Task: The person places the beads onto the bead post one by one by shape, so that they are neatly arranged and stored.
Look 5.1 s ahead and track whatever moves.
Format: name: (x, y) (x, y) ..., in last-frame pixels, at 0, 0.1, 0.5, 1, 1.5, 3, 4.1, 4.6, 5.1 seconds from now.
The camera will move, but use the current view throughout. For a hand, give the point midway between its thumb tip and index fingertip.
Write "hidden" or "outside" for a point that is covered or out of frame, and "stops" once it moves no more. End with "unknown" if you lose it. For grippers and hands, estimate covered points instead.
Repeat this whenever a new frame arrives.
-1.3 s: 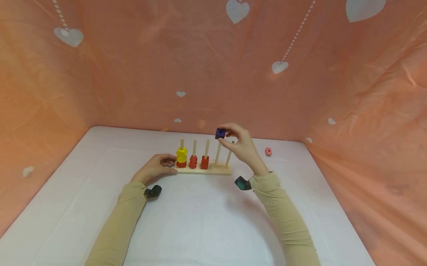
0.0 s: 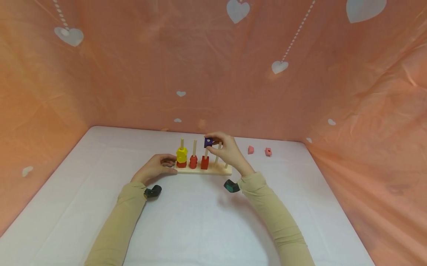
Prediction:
purple square bead: (209, 142) (209, 142) (208, 149) (206, 155) stops
right hand: (203, 142) (204, 143) (205, 147) (205, 154) (210, 155) (251, 150) (246, 148) (244, 151) (243, 152)

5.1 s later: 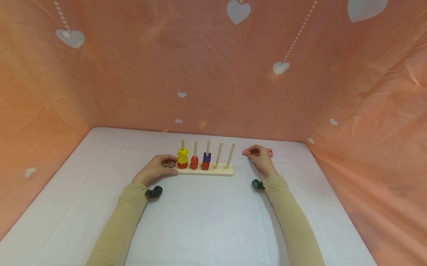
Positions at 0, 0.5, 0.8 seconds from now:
pink triangular bead: (246, 152) (245, 138) (241, 133)
right hand: (244, 152) (245, 139) (241, 134)

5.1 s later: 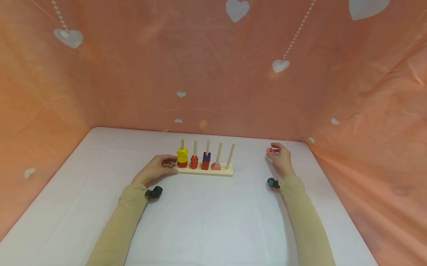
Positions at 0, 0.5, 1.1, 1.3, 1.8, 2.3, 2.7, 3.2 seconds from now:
pink triangular bead: (270, 151) (268, 151) (270, 151) (270, 146) (258, 135) (237, 132) (225, 137) (220, 141)
right hand: (267, 148) (265, 149) (267, 149) (267, 146) (253, 136) (234, 134) (222, 138) (217, 142)

